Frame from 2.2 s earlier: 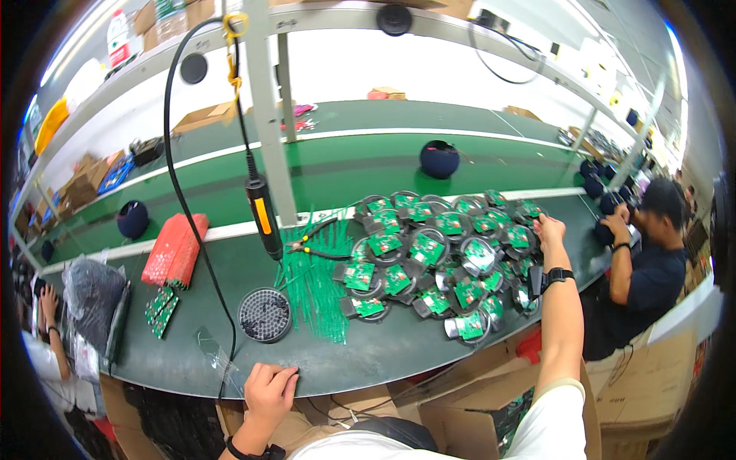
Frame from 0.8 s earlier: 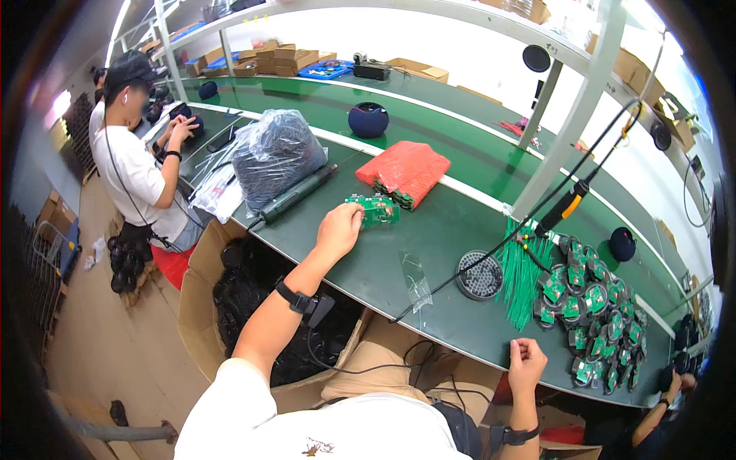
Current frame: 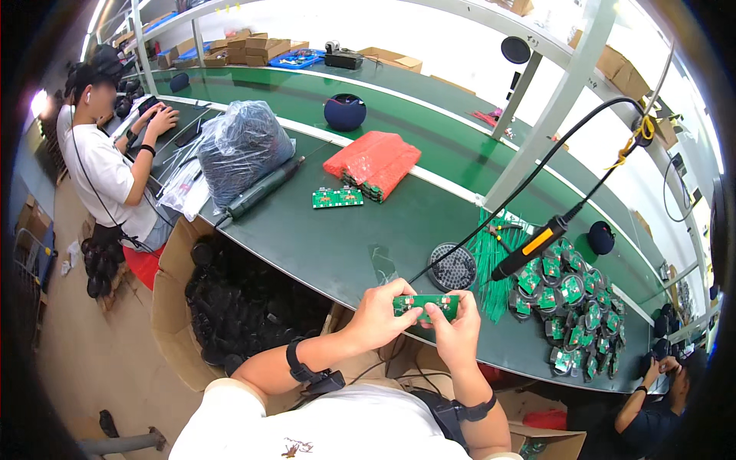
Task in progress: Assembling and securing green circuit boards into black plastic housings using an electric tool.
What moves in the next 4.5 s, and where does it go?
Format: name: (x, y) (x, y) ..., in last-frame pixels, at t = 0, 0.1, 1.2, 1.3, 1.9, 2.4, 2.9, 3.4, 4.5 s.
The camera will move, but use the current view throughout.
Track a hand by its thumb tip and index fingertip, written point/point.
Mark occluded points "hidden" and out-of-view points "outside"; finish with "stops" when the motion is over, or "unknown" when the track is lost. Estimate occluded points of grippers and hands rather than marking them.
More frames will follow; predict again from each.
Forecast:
small green circuit board: (439, 307) (438, 307) (453, 321) (449, 321) (434, 318) stops
small green circuit board: (406, 306) (406, 305) (326, 208) (330, 208) (326, 213) stops
red bubble wrap: (373, 161) (373, 161) (373, 161) (373, 161) (373, 158) (359, 151) (356, 155) (358, 160) (353, 168)
stack of green circuit board panels: (368, 189) (368, 189) (368, 189) (368, 189) (368, 189) (368, 189) (385, 194) (436, 223) (423, 227)
left hand: (419, 310)/(411, 300) (417, 307)/(410, 298) (328, 216)/(322, 200) (332, 214)/(327, 199) (344, 145)/(342, 140) (356, 160)/(335, 154) (395, 172)/(378, 155) (435, 208)/(410, 189) (317, 157)/(315, 157)
right hand: (427, 305)/(442, 297) (427, 304)/(442, 298) (450, 323)/(458, 309) (448, 323)/(457, 308) (435, 319)/(443, 305) stops

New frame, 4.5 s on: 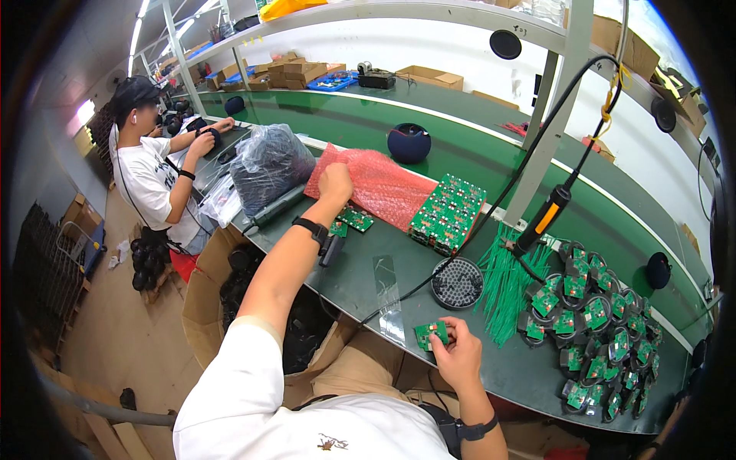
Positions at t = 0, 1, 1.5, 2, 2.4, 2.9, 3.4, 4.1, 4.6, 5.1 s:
small green circuit board: (431, 335) (428, 333) (434, 334) (438, 332) (446, 331) (460, 331) (465, 332) (456, 335) (441, 335) (477, 341)
red bubble wrap: (374, 184) (357, 186) stops
large green circuit board panel: (450, 208) (448, 203) (404, 197) (425, 203) (433, 209) stops
bunch of black plastic housings: hidden hidden hidden hidden hidden hidden (304, 332) (274, 319) (306, 220) (304, 221)
round black plastic housing: hidden hidden hidden hidden hidden hidden hidden (256, 311) (296, 213) (434, 328)
left hand: (341, 175)/(341, 174) (432, 211)/(423, 203) (389, 210)/(381, 192) (419, 210)/(418, 198) (387, 217)/(381, 203) (260, 308)/(258, 305) (307, 348)/(308, 338) (262, 309)/(271, 301) (290, 205)/(278, 203) (431, 328)/(429, 306)
right hand: (432, 336)/(442, 321) (429, 335)/(439, 319) (433, 336)/(447, 316) (440, 335)/(453, 317) (449, 333)/(461, 316) (467, 332)/(477, 314) (473, 334)/(484, 316) (462, 335)/(473, 318) (445, 338)/(456, 320) (486, 342)/(503, 322)

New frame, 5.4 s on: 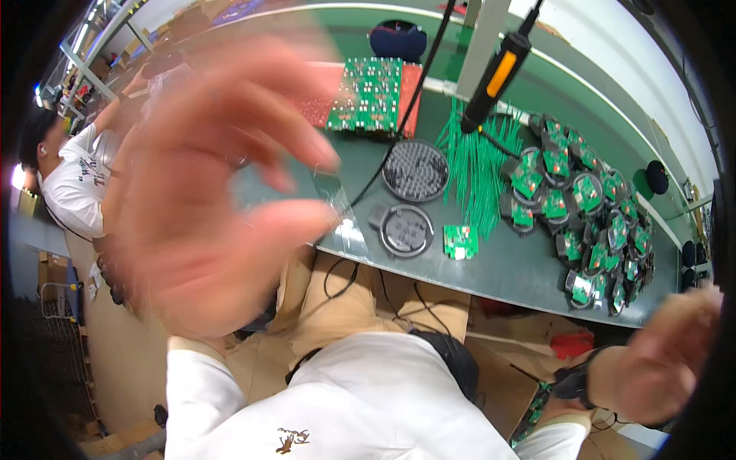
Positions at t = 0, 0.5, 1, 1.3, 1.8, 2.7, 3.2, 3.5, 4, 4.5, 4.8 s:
small green circuit board: (460, 242) (460, 242) (460, 242) (460, 242) (460, 242) (460, 242) (460, 242) (445, 238) (444, 244) (445, 238) (417, 234)
round black plastic housing: (405, 230) (405, 230) (405, 230) (405, 230) (405, 230) (405, 230) (405, 230) (384, 228) (397, 240) (401, 233) (405, 235)
left hand: (324, 218)/(315, 132) (289, 222)/(323, 142) (328, 160)/(356, 120) (336, 169)/(361, 132) (317, 182)/(345, 146) (269, 196)/(297, 159) (371, 243)/(378, 214) (394, 229)/(386, 195) (394, 259)/(383, 233) (417, 293)/(415, 262) (414, 293)/(421, 265)

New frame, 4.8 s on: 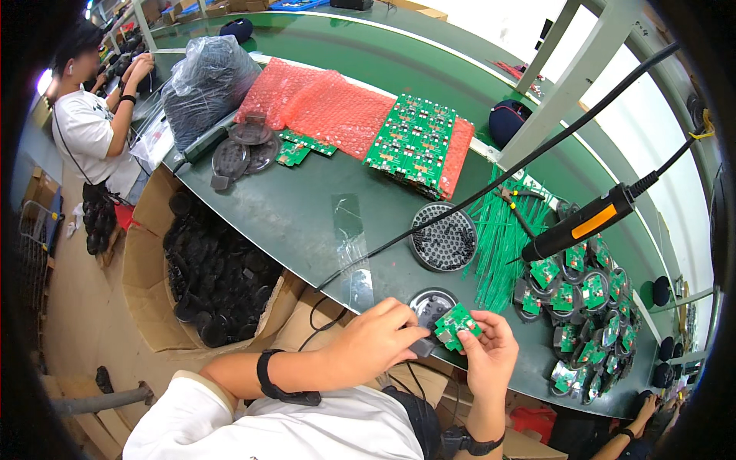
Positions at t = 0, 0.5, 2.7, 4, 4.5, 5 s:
small green circuit board: (457, 328) (436, 321) hidden (431, 320) stops
round black plastic housing: (430, 314) (434, 313) (442, 333) (430, 315) (430, 314) (436, 315)
left hand: (407, 358)/(423, 333) (407, 354)/(423, 316) (424, 335)/(437, 317) (410, 364)/(421, 330) (416, 365)/(421, 329) (427, 361)/(431, 327)
right hand: (459, 331)/(472, 312) (439, 326)/(446, 308) (439, 341)/(447, 326) (444, 341)/(450, 319) (439, 325)/(449, 315) (477, 312)/(489, 297)

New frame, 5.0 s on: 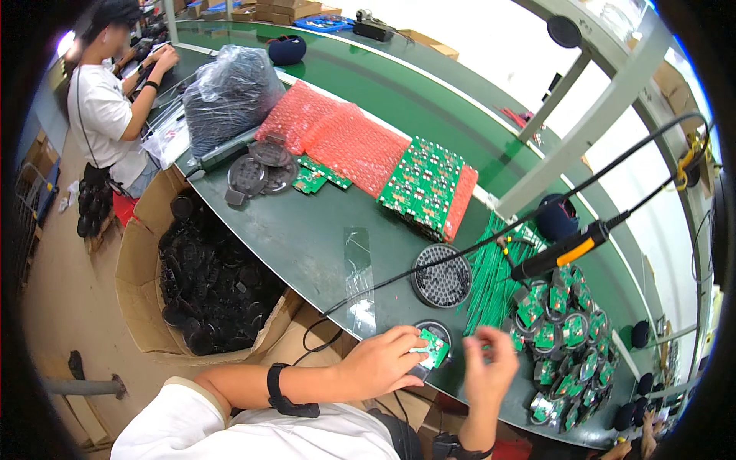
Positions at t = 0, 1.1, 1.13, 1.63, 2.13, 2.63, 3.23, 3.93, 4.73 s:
round black plastic housing: (430, 345) (429, 347) (429, 347) (429, 347) (430, 346) (430, 346) (430, 345) (430, 344) (447, 368)
black and orange electric screwdriver: (562, 252) (543, 328) (543, 328) (536, 334) (532, 333) (522, 334) (518, 340) (539, 305) (561, 207)
left hand: (418, 386)/(424, 356) (437, 307)/(436, 301) (434, 315)/(434, 309) (421, 343)/(431, 334) (422, 351)/(429, 332) (416, 385)/(424, 352) (416, 385)/(424, 354) (403, 374)/(424, 349) (431, 367)/(430, 352)
right hand: (466, 345)/(477, 332) (523, 327)/(534, 302) (524, 325)/(535, 302) (523, 314)/(532, 301) (514, 312)/(527, 302) (494, 312)/(511, 304) (480, 318)/(500, 312) (513, 295)/(535, 275) (451, 379)/(459, 373)

